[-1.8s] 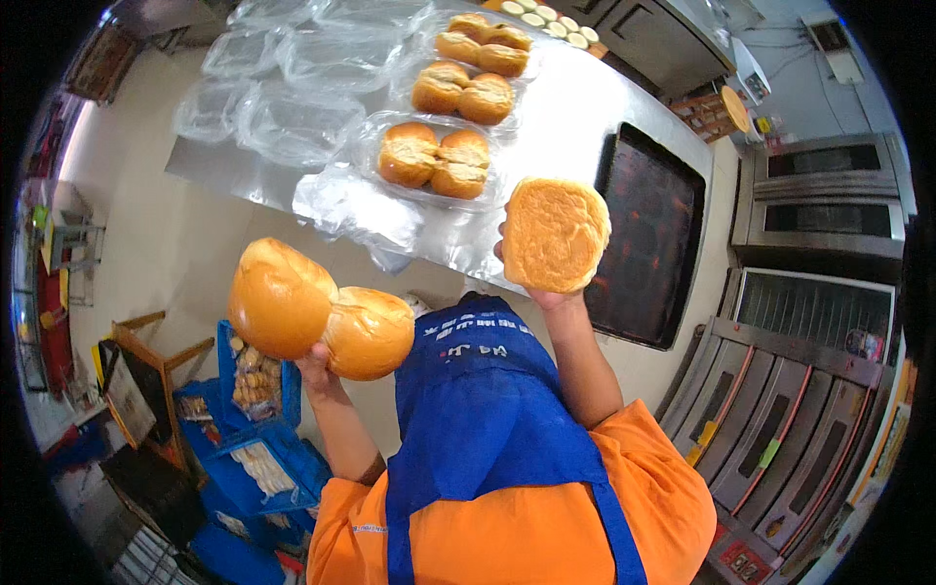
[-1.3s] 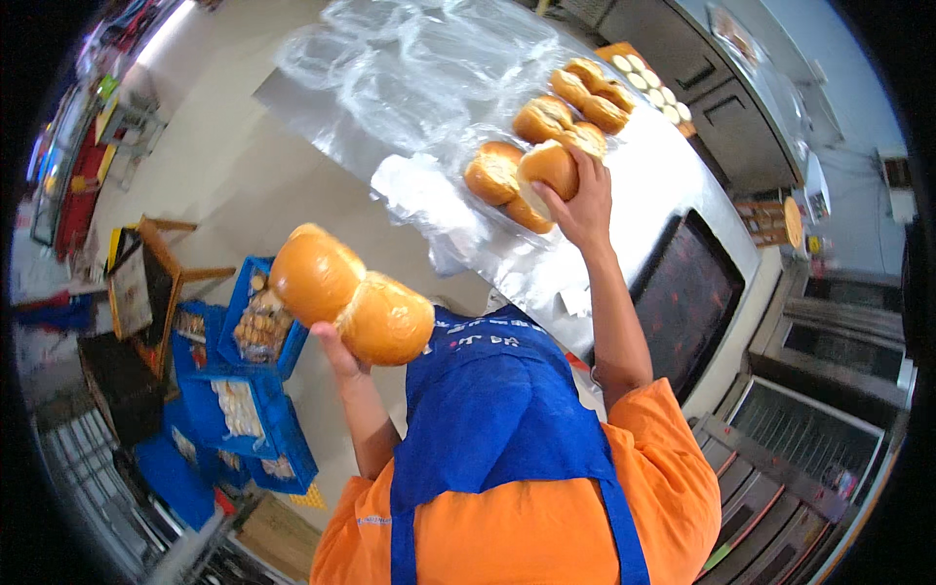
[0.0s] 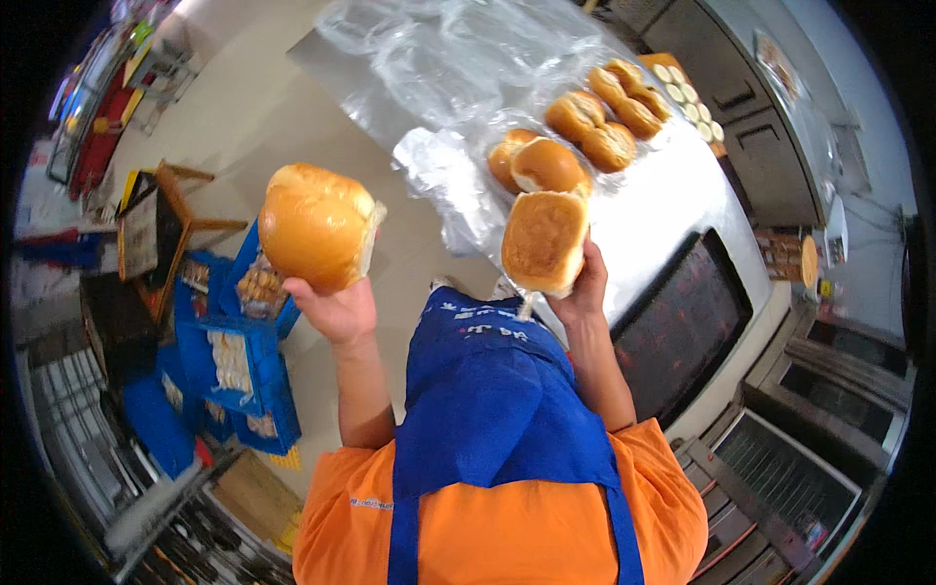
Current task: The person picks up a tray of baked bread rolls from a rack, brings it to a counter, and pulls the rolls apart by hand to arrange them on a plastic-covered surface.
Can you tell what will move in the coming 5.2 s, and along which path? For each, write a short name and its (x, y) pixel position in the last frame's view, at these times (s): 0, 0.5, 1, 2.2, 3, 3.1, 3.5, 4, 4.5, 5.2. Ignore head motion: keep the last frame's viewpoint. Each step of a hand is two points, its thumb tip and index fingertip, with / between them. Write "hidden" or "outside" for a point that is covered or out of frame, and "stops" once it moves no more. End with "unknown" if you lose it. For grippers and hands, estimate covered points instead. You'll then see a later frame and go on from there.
golden bread roll: (544, 241) (593, 241) (615, 112) (603, 122) stops
golden bread roll: (317, 227) (395, 239) (370, 281) (507, 233) (622, 173) (663, 127) (630, 94) stops
left hand: (291, 286)/(295, 221) (350, 277)/(365, 226) (334, 318)/(338, 275) (417, 268)/(421, 260) (390, 244)/(395, 244) (384, 242)/(390, 242) (413, 261)/(418, 260) (444, 317)/(439, 335) (391, 432)/(398, 438) (351, 467)/(366, 473)
right hand: (581, 234)/(549, 212) (623, 237)/(577, 207) (602, 131)/(639, 100) (537, 215)/(478, 204) (644, 177)/(640, 151) (658, 133)/(683, 110) (629, 101)/(644, 78) (533, 181)/(543, 199) (350, 376)/(376, 369) (270, 451)/(276, 438)

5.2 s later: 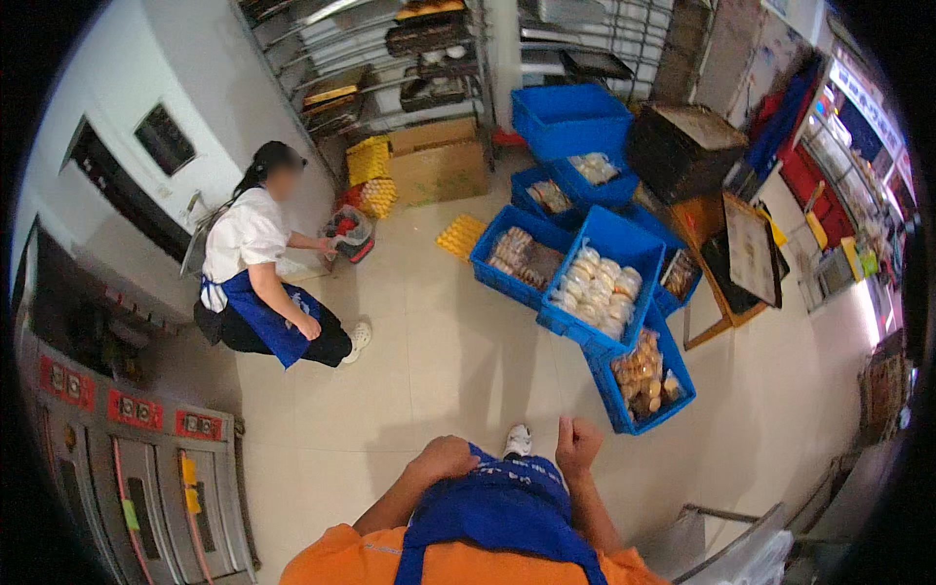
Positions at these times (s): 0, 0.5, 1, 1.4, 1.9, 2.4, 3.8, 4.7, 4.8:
left hand: (477, 459)/(457, 457) (462, 425)/(449, 425) (370, 347)/(362, 350) (378, 330)/(371, 342) (396, 330)/(389, 338) (401, 331)/(391, 338) (407, 323)/(399, 327) (399, 326)/(393, 333) (396, 327)/(390, 334)
right hand: (562, 417)/(571, 439) (562, 340)/(567, 365) (399, 309)/(415, 323) (397, 273)/(413, 286) (419, 258)/(430, 277) (426, 266)/(434, 285) (438, 265)/(448, 286) (430, 266)/(439, 289) (426, 269)/(435, 292)

